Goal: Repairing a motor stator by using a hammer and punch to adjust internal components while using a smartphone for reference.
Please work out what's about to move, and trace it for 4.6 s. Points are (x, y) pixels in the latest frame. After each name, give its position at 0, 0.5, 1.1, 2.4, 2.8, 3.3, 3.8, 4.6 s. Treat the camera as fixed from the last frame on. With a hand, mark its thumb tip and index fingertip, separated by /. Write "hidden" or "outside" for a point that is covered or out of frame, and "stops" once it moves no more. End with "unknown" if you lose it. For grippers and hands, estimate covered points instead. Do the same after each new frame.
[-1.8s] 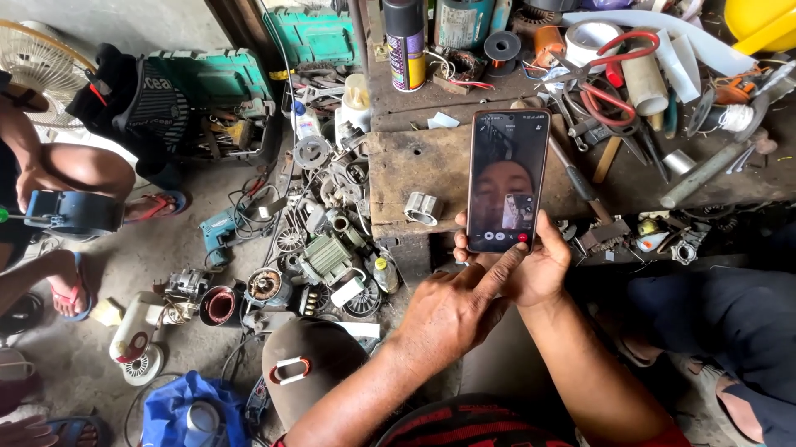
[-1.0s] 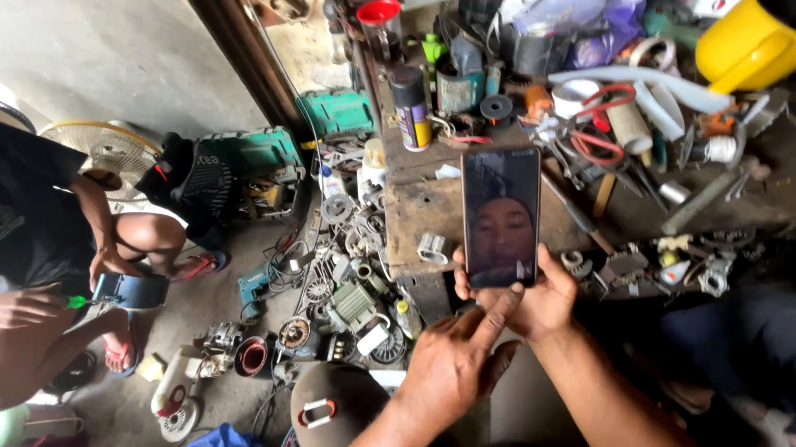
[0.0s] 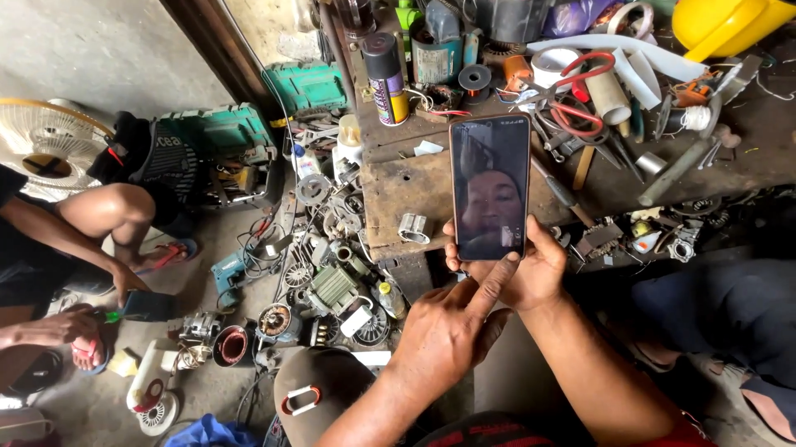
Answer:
smartphone: (490, 187) (483, 195) (488, 190) (491, 188) (490, 189) (476, 184) (407, 229) (415, 232)
left hand: (501, 315)/(508, 254) (498, 297)/(498, 229) (506, 303)/(509, 244) (506, 302)/(510, 246) (501, 301)/(509, 242) (473, 275)/(456, 236) (320, 171)/(403, 147) (321, 164)/(412, 146)
right hand: (529, 220)/(469, 205) (524, 227)/(464, 210) (529, 223)/(468, 208) (533, 222)/(469, 207) (532, 221)/(468, 208) (522, 214)/(463, 201) (470, 268)/(430, 239) (457, 288)/(431, 244)

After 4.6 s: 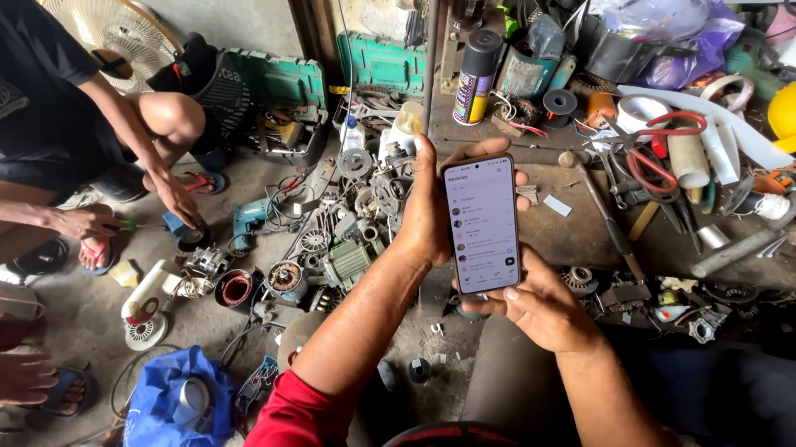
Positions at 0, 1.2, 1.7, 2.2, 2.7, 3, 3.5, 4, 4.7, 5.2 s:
small silver stator core: (474, 218) (474, 218) (474, 218) (474, 218) (474, 218) (474, 218) (474, 218) (479, 223) (491, 233) (493, 243)
copper coil with white sleeves: hidden hidden hidden (373, 239) (538, 286) outside (517, 258) (525, 229) (541, 228) (524, 238)
left hand: (415, 134)/(504, 140) (321, 298)/(326, 289) (341, 374)/(344, 362) (380, 270)/(380, 255) (466, 288)/(466, 263) (653, 236)/(647, 198) (473, 232)/(481, 224) (486, 241)/(469, 213) (488, 253)/(481, 225) (492, 266)/(486, 238)

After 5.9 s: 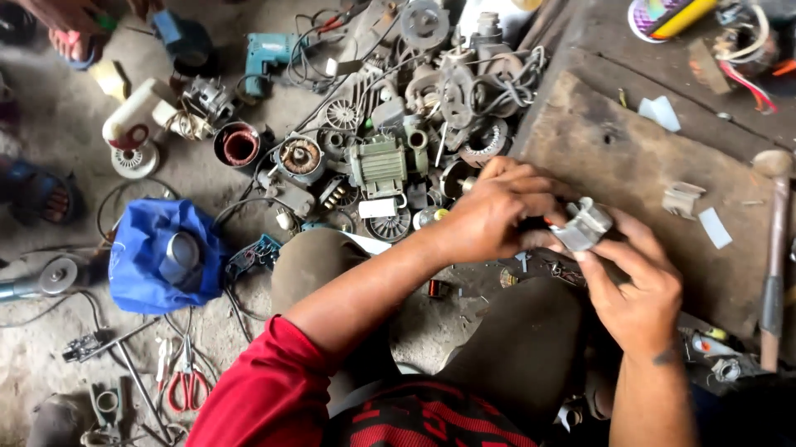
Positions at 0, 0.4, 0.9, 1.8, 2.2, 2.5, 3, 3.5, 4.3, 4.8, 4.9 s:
small silver stator core: (582, 227) (574, 223) (577, 222) (559, 233) (566, 245) (555, 238) (550, 251) (560, 241) (555, 237) (561, 249) (566, 228)
copper coil with white sleeves: (556, 226) (550, 227) (564, 212) hidden hidden (567, 257) (569, 270) (568, 263) (568, 253) (566, 268) (572, 250)
left hand: (556, 251)/(554, 228) (538, 227)/(544, 219) (555, 235)/(561, 233) (545, 226)/(572, 211) (563, 243)/(582, 237) (553, 237)/(574, 230) (552, 234)/(569, 238) (557, 235)/(576, 236) (544, 223)/(562, 217) (547, 228)/(561, 221) (545, 221)/(556, 213)
right hand: (581, 257)/(590, 244) (571, 252)/(582, 244) (579, 245)/(582, 251) (583, 254)/(589, 216) (588, 255)/(587, 224) (583, 257)/(591, 240) (581, 261)/(580, 256) (593, 257)/(587, 254) stops

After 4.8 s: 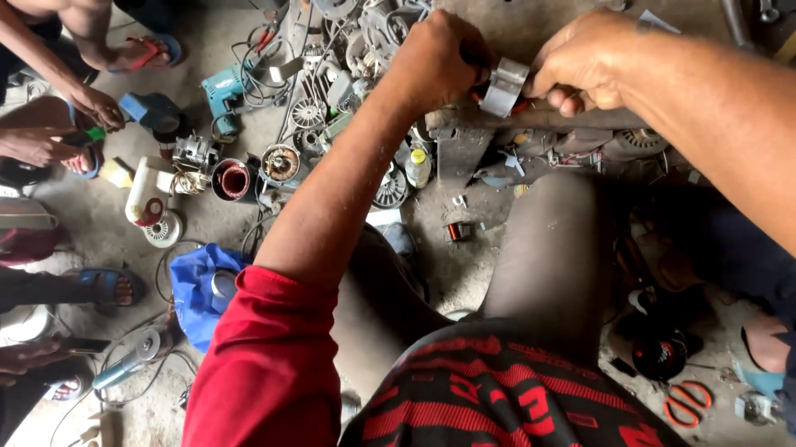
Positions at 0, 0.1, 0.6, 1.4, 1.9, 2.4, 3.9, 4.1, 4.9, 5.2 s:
small silver stator core: (504, 88) (499, 65) (493, 64) (499, 8) (506, 16) (492, 16) (502, 22) (506, 19) (483, 32) (480, 32)
copper coil with white sleeves: (514, 102) (512, 81) (507, 63) (499, 29) (504, 39) hidden hidden hidden (486, 57) (483, 56)
flat wooden stick: (786, 50) (786, 50) (786, 50) (786, 50) outside outside (532, 44) (531, 43) outside outside
left hand: (474, 66)/(486, 54) (471, 62)/(480, 50) (470, 46)/(480, 36) (486, 53)/outside (504, 67)/outside (495, 51)/outside (508, 57)/outside (502, 69)/outside (479, 64)/(465, 7) (472, 62)/(457, 12)
right hand: (536, 83)/(531, 78) (530, 82)/(527, 79) (513, 73)/(524, 54) outside outside outside (560, 64)/(570, 50) (553, 74)/(572, 59) (504, 53)/(489, 5) (503, 54)/outside

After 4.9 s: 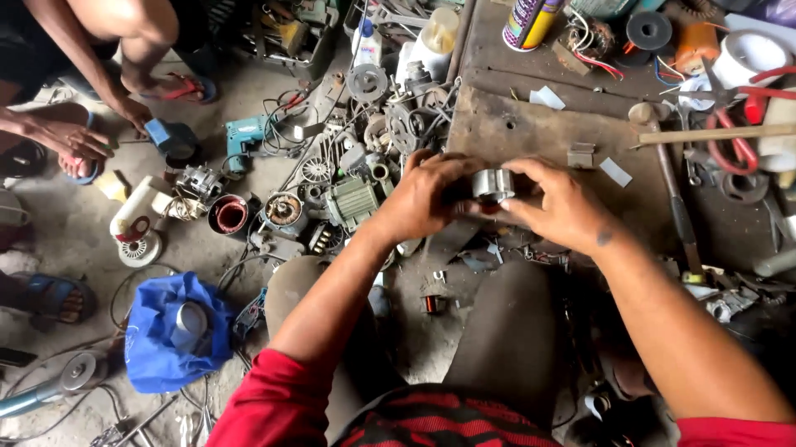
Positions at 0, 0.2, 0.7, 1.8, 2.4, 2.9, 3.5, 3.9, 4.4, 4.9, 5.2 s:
small silver stator core: (494, 185) (491, 188) (524, 202) (420, 295) (414, 281) (386, 287) (378, 275) (364, 278) (383, 287) (382, 298) (391, 308)
copper coil with white sleeves: (491, 205) (489, 207) hidden (413, 274) (402, 261) (393, 262) (380, 263) (371, 264) (392, 277) (392, 290) (403, 302)
left hand: (484, 213)/(483, 164) (478, 210)/(476, 168) (499, 227)/(500, 182) (430, 320)/(407, 265) (388, 304)/(404, 275) (389, 289)/(391, 279) (378, 274)/(386, 261) (393, 298)/(381, 259) (397, 312)/(409, 282) (404, 323)/(415, 294) (409, 329)/(419, 309)
right hand: (507, 204)/(503, 164) (506, 208)/(503, 164) (532, 221)/(528, 186) (430, 272)/(413, 256) (441, 294)/(449, 263) (417, 296)/(420, 285) (406, 275)/(414, 269) (397, 333)/(388, 250) (393, 313)/(376, 262) (391, 336)/(374, 280) (398, 340)/(387, 293)

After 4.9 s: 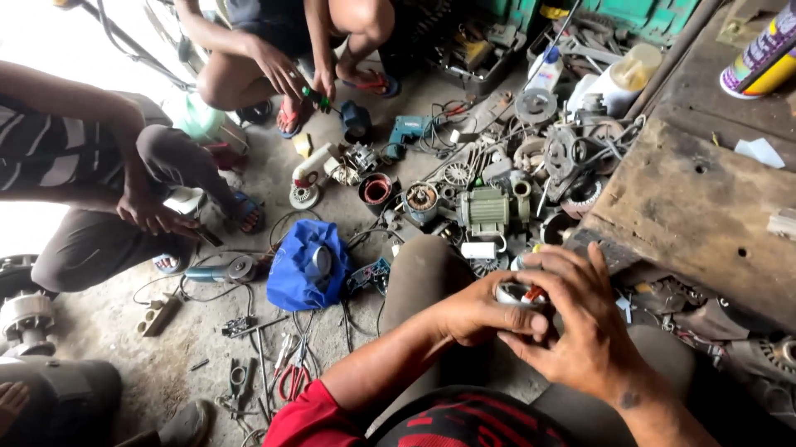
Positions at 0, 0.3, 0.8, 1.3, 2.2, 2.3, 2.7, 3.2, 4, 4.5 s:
small silver stator core: (519, 296) (524, 309) (520, 322) (524, 312) (460, 298) (455, 298) (457, 297) (446, 302) (435, 288) (437, 288)
copper coil with white sleeves: (531, 293) (538, 308) (531, 320) (536, 326) hidden hidden hidden hidden hidden hidden
left hand: (534, 327)/(551, 307) (534, 336)/(549, 323) (529, 345)/(543, 335) (530, 353)/(548, 328) (426, 337)/(430, 306) (435, 330)/(424, 310) (440, 332)/(436, 313) (434, 325)/(428, 317) (430, 290)/(430, 293) (444, 302)/(432, 293)
right hand: (509, 335)/(521, 276) (517, 341)/(531, 291) (515, 355)/(534, 306) (559, 346)/(547, 318) (498, 297)/(499, 293) (484, 303)/(487, 301) (481, 311)/(488, 296) (467, 315)/(469, 301) (435, 307)/(448, 307) (438, 315)/(450, 309)

